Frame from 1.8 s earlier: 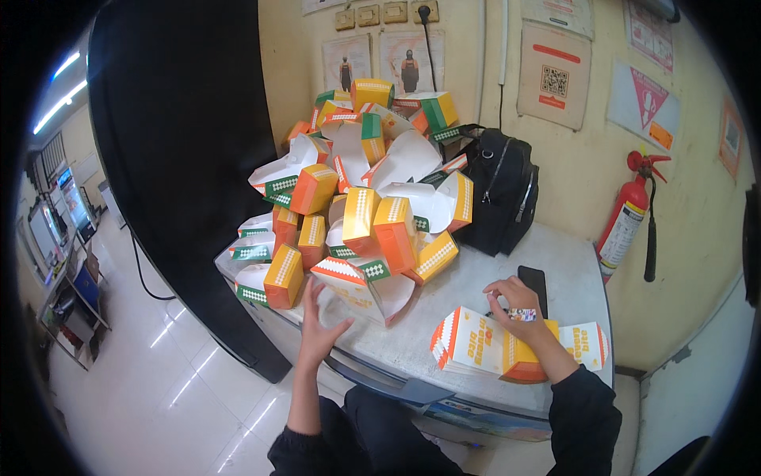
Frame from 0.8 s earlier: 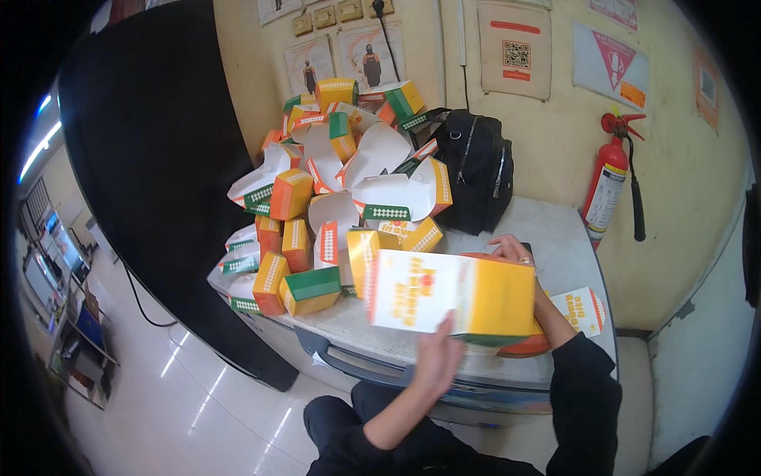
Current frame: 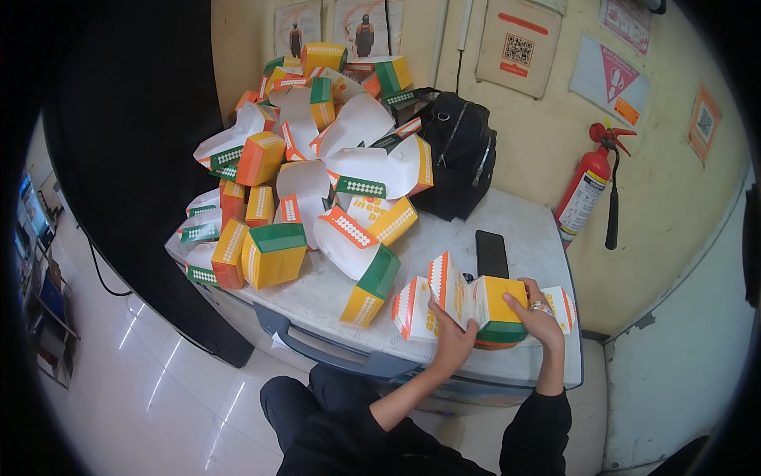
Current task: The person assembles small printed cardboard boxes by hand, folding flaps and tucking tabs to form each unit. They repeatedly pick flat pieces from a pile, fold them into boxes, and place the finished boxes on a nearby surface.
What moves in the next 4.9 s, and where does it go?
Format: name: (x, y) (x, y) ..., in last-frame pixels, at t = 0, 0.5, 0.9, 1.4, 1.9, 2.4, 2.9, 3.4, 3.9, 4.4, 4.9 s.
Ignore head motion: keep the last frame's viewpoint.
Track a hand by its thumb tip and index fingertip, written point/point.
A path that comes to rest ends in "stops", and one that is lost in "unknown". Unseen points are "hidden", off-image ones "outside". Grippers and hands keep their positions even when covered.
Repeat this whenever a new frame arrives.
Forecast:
yellow, green and white printed cardboard box: (482, 305) (476, 309) (459, 311) (437, 313) (437, 313) (460, 322) (482, 331) (485, 323) (476, 322) (479, 328) hidden
yellow, green and white printed cardboard box: (360, 265) (359, 267) (440, 322) (501, 286) (497, 288) (487, 290) (486, 285) (501, 282) (503, 267) (522, 281) (523, 310)
yellow, green and white printed cardboard box: (274, 253) (274, 253) (274, 253) (270, 374) (321, 408) (311, 397) stops
left hand: (476, 317)/(445, 290) (374, 322)/(345, 296) (396, 380)/(385, 303) (250, 361)/(208, 351) (298, 384)/(291, 376) (438, 367)/(426, 296) (451, 352)/(451, 295) (456, 316)/(446, 297) (428, 319)/(429, 290) (457, 314)/(455, 276) (461, 316)/(492, 289)
right hand: (506, 297)/(519, 277) (491, 303)/(478, 280) (522, 288)/(497, 274) (529, 276)/(528, 260) (525, 281)/(528, 262) (516, 280)/(517, 264) (519, 283)/(522, 266) (543, 276)/(530, 264) (539, 276)/(538, 262) (534, 292)/(551, 287) (551, 321)/(588, 318)

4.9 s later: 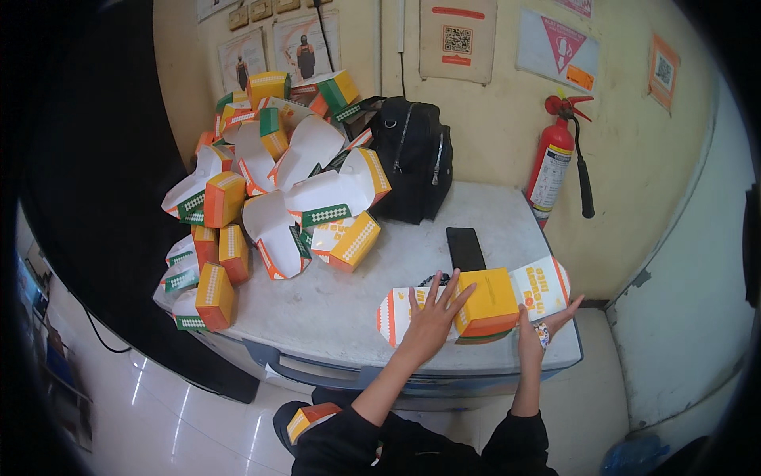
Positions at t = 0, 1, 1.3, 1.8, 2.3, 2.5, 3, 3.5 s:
yellow, green and white printed cardboard box: (505, 299) (488, 302) (486, 304) (486, 304) (486, 304) (486, 304) hidden hidden
yellow, green and white printed cardboard box: (314, 420) (314, 420) (322, 429) (338, 432) (346, 445) (356, 458) (446, 287) (458, 303)
left hand: (445, 316)/(470, 284) (447, 332)/(472, 299) (362, 461)/(369, 446) (339, 441)/(335, 417) (371, 468)/(353, 451) (356, 471)/(351, 460) (443, 284)/(442, 278) (450, 299)/(402, 289)
right hand: (537, 304)/(575, 293) (476, 297)/(476, 271) (473, 301)/(451, 289) (470, 291)/(457, 273) (466, 293)/(456, 275) (466, 293)/(456, 274) (534, 245)/(499, 237) (484, 281)/(477, 268)

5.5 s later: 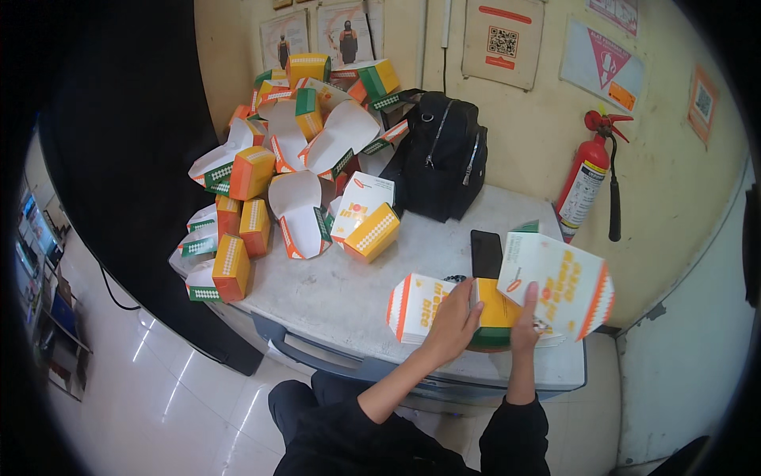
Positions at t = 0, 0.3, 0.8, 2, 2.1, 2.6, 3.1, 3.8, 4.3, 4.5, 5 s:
yellow, green and white printed cardboard box: (476, 312) (443, 308) hidden hidden hidden hidden hidden hidden hidden hidden hidden
yellow, green and white printed cardboard box: (553, 283) (525, 289) (522, 300) (499, 306) (501, 307) (487, 312) (491, 313) (491, 313) (491, 313) hidden hidden
yellow, green and white printed cardboard box: (366, 218) (366, 218) (366, 218) (366, 218) (366, 218) (366, 218) (373, 213) (387, 214) (464, 258) (479, 278) (471, 308)
left hand: (487, 301)/(475, 273) (472, 295)/(471, 279) (506, 317)/(489, 277) (510, 323)/(496, 283) (510, 322)/(496, 281) (503, 321)/(491, 281) (360, 272)/(350, 261) (380, 236)/(374, 223) (465, 280)/(455, 268) (474, 295)/(459, 275) (439, 295)/(414, 249)
right hand: (528, 287)/(536, 271) (551, 287)/(552, 271) (543, 308)/(552, 299) (530, 277)/(531, 273) (535, 272)/(536, 262) (414, 233)/(411, 197) (404, 251)/(384, 221) (449, 194)/(431, 184) (501, 228)/(512, 227) (527, 259)/(529, 267) (504, 287)/(510, 278)

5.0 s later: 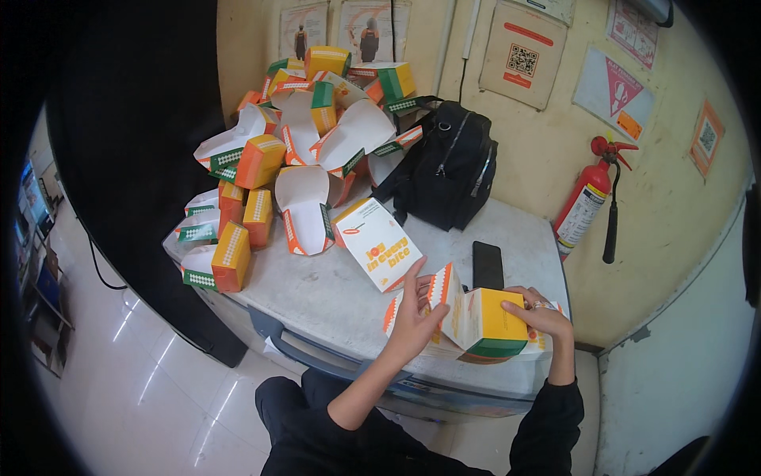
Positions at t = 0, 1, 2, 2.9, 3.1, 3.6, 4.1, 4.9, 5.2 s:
yellow, green and white printed cardboard box: (478, 321) (463, 322) (490, 331) (490, 331) (490, 331) (490, 331) hidden hidden hidden
yellow, green and white printed cardboard box: (378, 244) (378, 244) (407, 231) (539, 276) (543, 268) (537, 308) (523, 320) (505, 320) (505, 319)
left hand: (444, 306)/(422, 259) (384, 278)/(353, 258) (402, 233)/(402, 207) (511, 279)/(504, 259) (489, 305)/(458, 267) (496, 351)/(464, 287) (504, 346)/(499, 296) (508, 342)/(504, 299) (509, 339)/(505, 297)
right hand: (504, 302)/(508, 294) (480, 300)/(472, 286) (476, 303)/(470, 288) (517, 292)/(510, 280) (529, 281)/(522, 272) (551, 316)/(543, 304) (529, 335)/(545, 321) (531, 295)/(530, 293) (528, 288)/(530, 272)

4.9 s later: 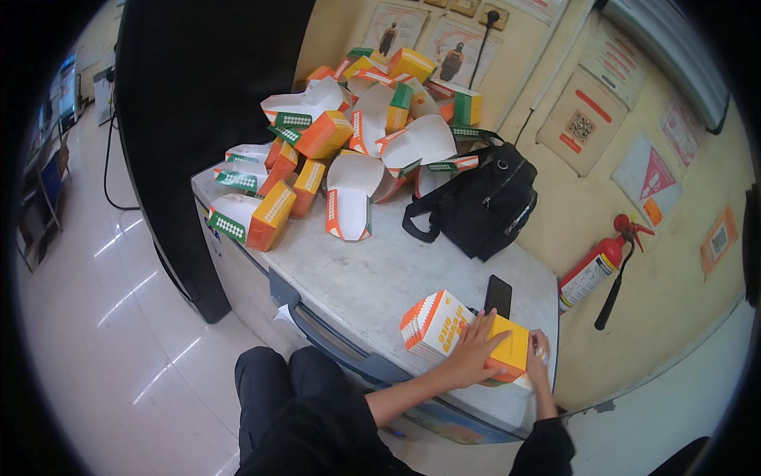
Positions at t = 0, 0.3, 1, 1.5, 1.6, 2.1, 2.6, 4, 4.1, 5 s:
yellow, green and white printed cardboard box: (256, 218) (256, 218) (256, 218) (263, 255) (312, 251) (517, 324) (513, 309) (473, 338) (472, 335) hidden
yellow, green and white printed cardboard box: (351, 195) (351, 195) (351, 195) (351, 195) (351, 195) (351, 195) (351, 195) (351, 195) (351, 195) (501, 295)
left hand: (502, 371)/(508, 332) (503, 369)/(509, 331) (312, 282)/(291, 243) (308, 271)/(300, 250) (333, 311)/(330, 290) (360, 301)/(367, 229) (524, 357)/(522, 335) (368, 254)/(381, 228) (341, 236)/(348, 221) (540, 363)/(588, 344)
right hand: (527, 337)/(526, 334) (526, 330)/(531, 316) (462, 274)/(462, 270) (477, 265)/(482, 245) (478, 271)/(489, 234) (543, 394)/(581, 305) (583, 373)/(563, 331) (492, 324)/(495, 305) (492, 324)/(497, 305) (503, 328)/(526, 304)

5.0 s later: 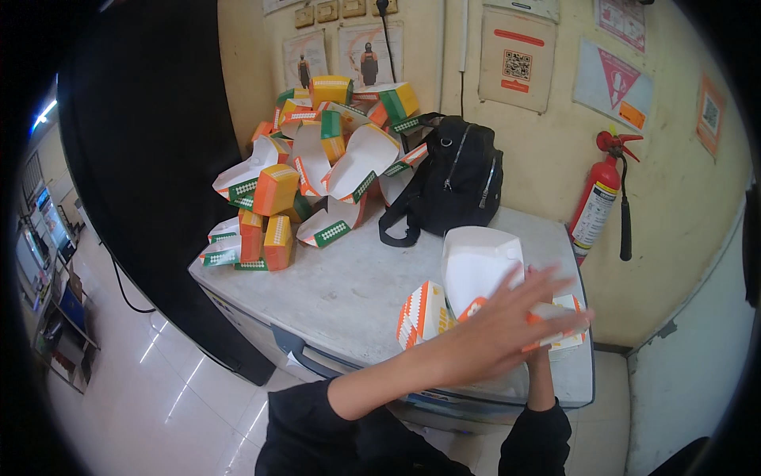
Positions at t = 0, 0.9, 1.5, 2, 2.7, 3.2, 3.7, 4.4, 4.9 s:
yellow, green and white printed cardboard box: (485, 276) (541, 294) (534, 319) (521, 323) (504, 328) (504, 328) (504, 328) hidden hidden
yellow, green and white printed cardboard box: (233, 250) (233, 250) (233, 250) (233, 250) (233, 250) (240, 244) (337, 293) (470, 310) (489, 312)
left hand: (535, 341)/(582, 305) (487, 325)/(480, 297) (508, 325)/(501, 287) (508, 323)/(502, 289) (352, 303)/(345, 264) (233, 261)/(237, 251) (282, 319)/(290, 316) (476, 293)/(470, 297) (472, 303)/(452, 284)
right hand: (502, 308)/(521, 272) (572, 302)/(568, 286) (558, 326)/(572, 320) (540, 300)/(539, 295) (485, 303)/(490, 278) (481, 304)/(490, 276) (486, 304)/(496, 269) (520, 290)/(509, 255) (531, 286)/(531, 279)

